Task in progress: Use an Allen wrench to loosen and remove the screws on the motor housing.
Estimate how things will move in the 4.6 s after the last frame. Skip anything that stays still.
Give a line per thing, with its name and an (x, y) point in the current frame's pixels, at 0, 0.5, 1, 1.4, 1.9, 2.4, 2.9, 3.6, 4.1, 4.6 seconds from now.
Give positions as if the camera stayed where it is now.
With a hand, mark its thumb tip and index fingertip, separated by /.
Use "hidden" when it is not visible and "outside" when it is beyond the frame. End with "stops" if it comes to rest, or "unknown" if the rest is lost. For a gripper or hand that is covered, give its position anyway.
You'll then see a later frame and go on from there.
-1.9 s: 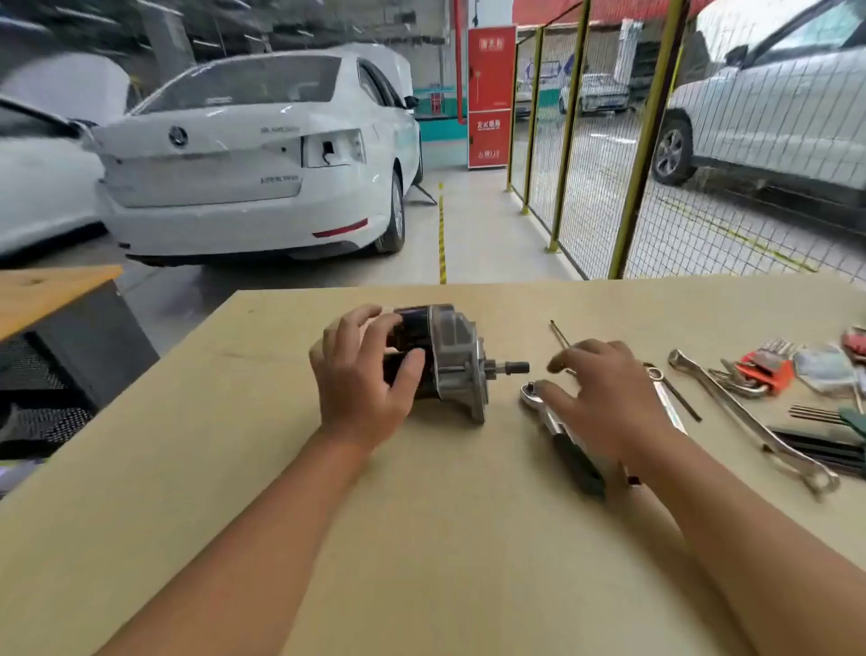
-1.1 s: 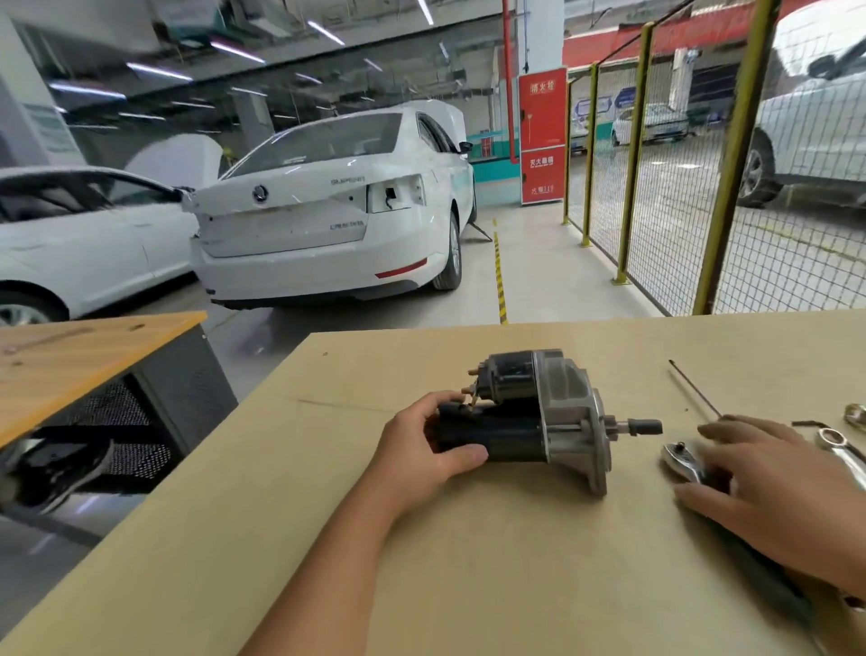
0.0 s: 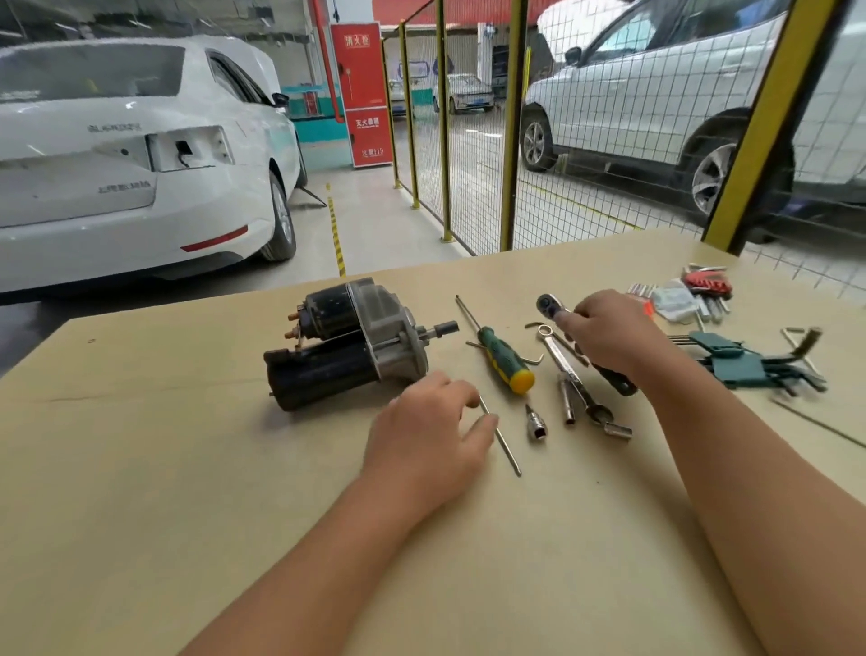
black and silver starter motor: (352, 346) (352, 346) (352, 346) (352, 346) (352, 346) (362, 336) (349, 343) (318, 365) stops
ratchet wrench with dark green handle: (587, 345) (593, 354) (597, 360) (596, 370) (590, 372) (581, 375) stops
silver Allen key: (501, 438) (501, 438) (501, 438) (501, 438) (489, 444) (435, 380) (424, 360) (386, 370) (393, 368) (399, 366)
chrome bit socket: (534, 423) (524, 420) (514, 416) (504, 425) stops
left hand: (501, 409)/(481, 401) (535, 402)/(534, 364) (506, 382)/(502, 372) (457, 377)/(470, 379) (457, 391)/(458, 389) (362, 330)/(354, 329) (347, 406)/(311, 304) (334, 370)/(270, 296) (339, 368)/(269, 296) (330, 362)/(270, 299)
right hand: (559, 311)/(577, 342) (572, 322)/(590, 347) (575, 330)/(594, 350) (564, 328)/(584, 333) (489, 330)/(499, 343) (428, 363)/(436, 379) (447, 363)/(470, 355) (400, 362)/(413, 378) (401, 365)/(408, 373) (418, 346)/(429, 385)

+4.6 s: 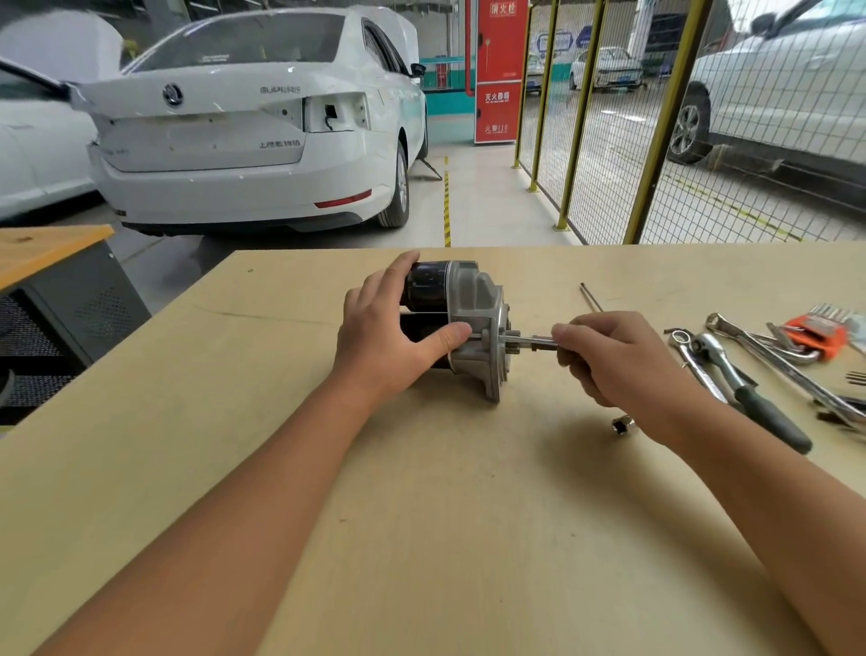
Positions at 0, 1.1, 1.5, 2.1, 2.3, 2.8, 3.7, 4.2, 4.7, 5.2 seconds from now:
black and silver starter motor: (451, 325) (434, 316) (451, 326) (452, 324) (456, 323) (467, 319) stops
silver Allen key: (539, 341) (568, 330) (561, 327) (589, 409) stops
silver Allen key: hidden hidden hidden hidden hidden hidden (637, 352) (645, 346) (685, 288) (582, 340)
left hand: (464, 323)/(414, 254) (511, 338)/(504, 337) (465, 315)/(436, 265) (472, 323)/(427, 259) (470, 330)/(427, 258) (484, 327)/(438, 257) stops
right hand: (554, 325)/(561, 367) (605, 291)/(583, 348) (594, 317)/(591, 333) (579, 363)/(596, 383) (579, 367)/(594, 384) (671, 349)/(689, 355) (666, 358)/(673, 351) (675, 343)/(685, 345) (727, 300)/(704, 290) (615, 341)/(596, 344)

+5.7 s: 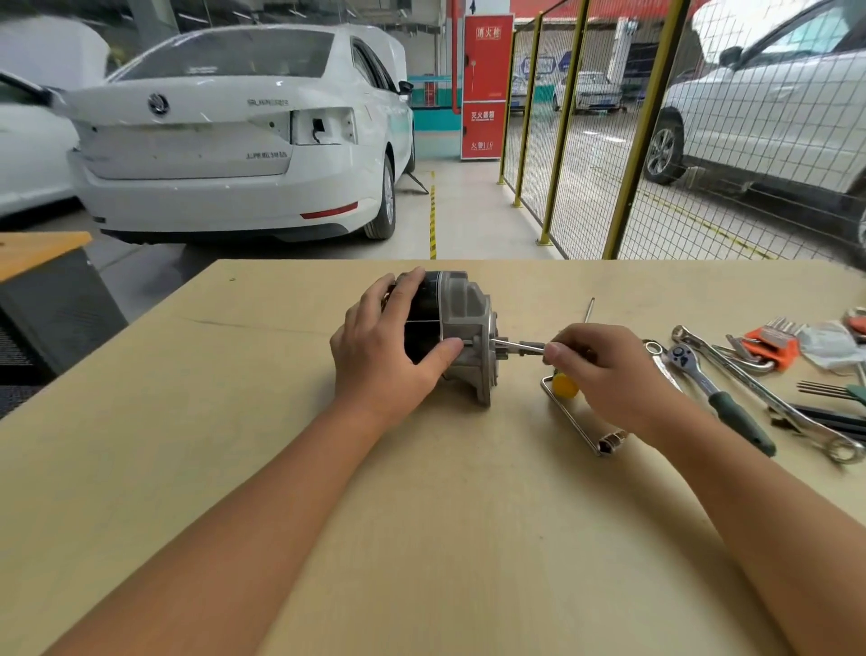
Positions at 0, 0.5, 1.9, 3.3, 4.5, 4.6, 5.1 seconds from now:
silver Allen key: (567, 414) (567, 414) (567, 414) (539, 392) (525, 344) (537, 334) (531, 346)
silver Allen key: (536, 348) (536, 347) (542, 339) hidden hidden (629, 418) (629, 418)
right hand: (546, 348)/(546, 365) (548, 352)/(544, 355) (536, 341)/(543, 340) (557, 382)/(557, 392) (531, 344)/(531, 355) (543, 337)/(541, 344) (528, 349)/(531, 352)

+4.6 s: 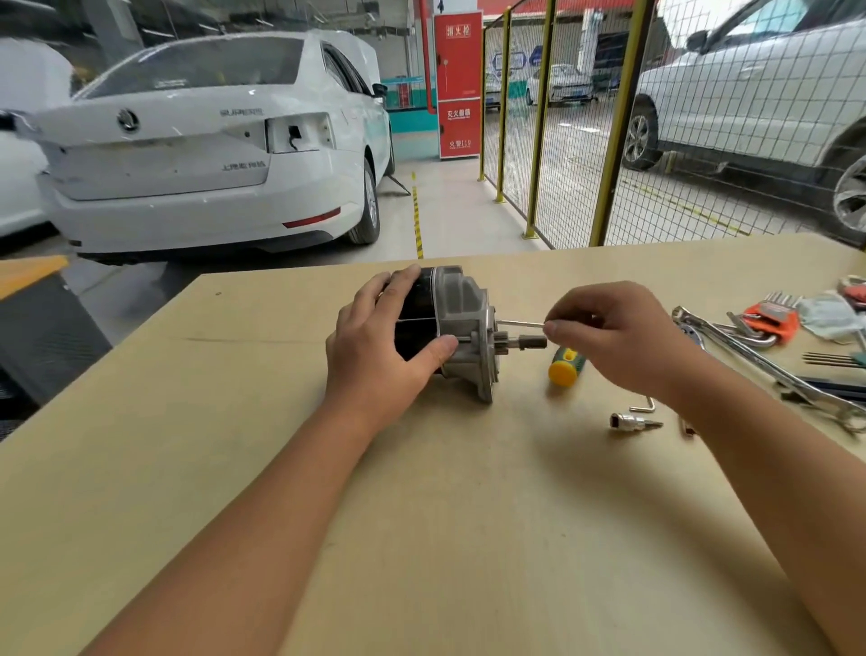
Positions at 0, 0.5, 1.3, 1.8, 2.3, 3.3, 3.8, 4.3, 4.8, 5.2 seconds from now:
black and silver starter motor: (438, 329) (438, 329) (439, 330) (437, 328) (403, 321) stops
silver Allen key: (539, 325) (534, 338) (530, 331) (523, 333) (477, 324) (472, 329) (468, 327) stops
left hand: (450, 335)/(411, 266) (449, 335)/(410, 264) (449, 336)/(409, 265) (445, 328)/(406, 262) (412, 324)/(377, 262) (423, 327)/(373, 265) (420, 328)/(372, 265) (410, 319)/(371, 265) (413, 319)/(371, 263) (418, 328)/(370, 261)
right hand: (546, 327)/(545, 335) (531, 341)/(535, 344) (523, 330)/(527, 331) (528, 331)/(534, 337) (480, 316)/(492, 323) (466, 332)/(479, 325) (473, 329)/(479, 330) (480, 329)/(473, 334) (469, 327)/(474, 337) (471, 331)/(473, 332)

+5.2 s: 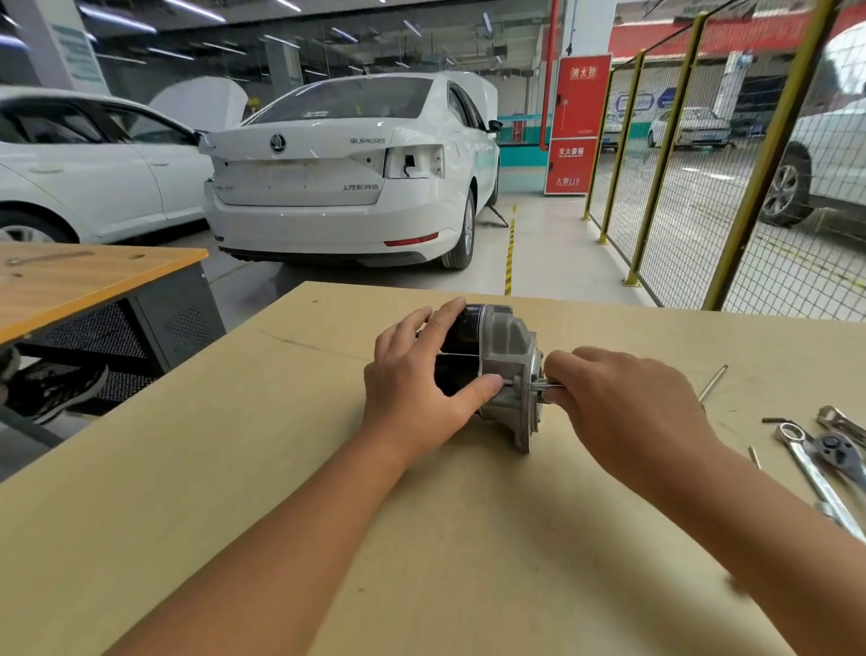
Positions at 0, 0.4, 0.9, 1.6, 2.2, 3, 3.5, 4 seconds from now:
right hand: (553, 389)/(556, 390) (562, 388)/(554, 395) (562, 382)/(556, 389) (552, 379)/(563, 389) (564, 372)/(568, 377) (555, 389)/(569, 388) (556, 380)/(570, 393) (558, 373)/(575, 393)

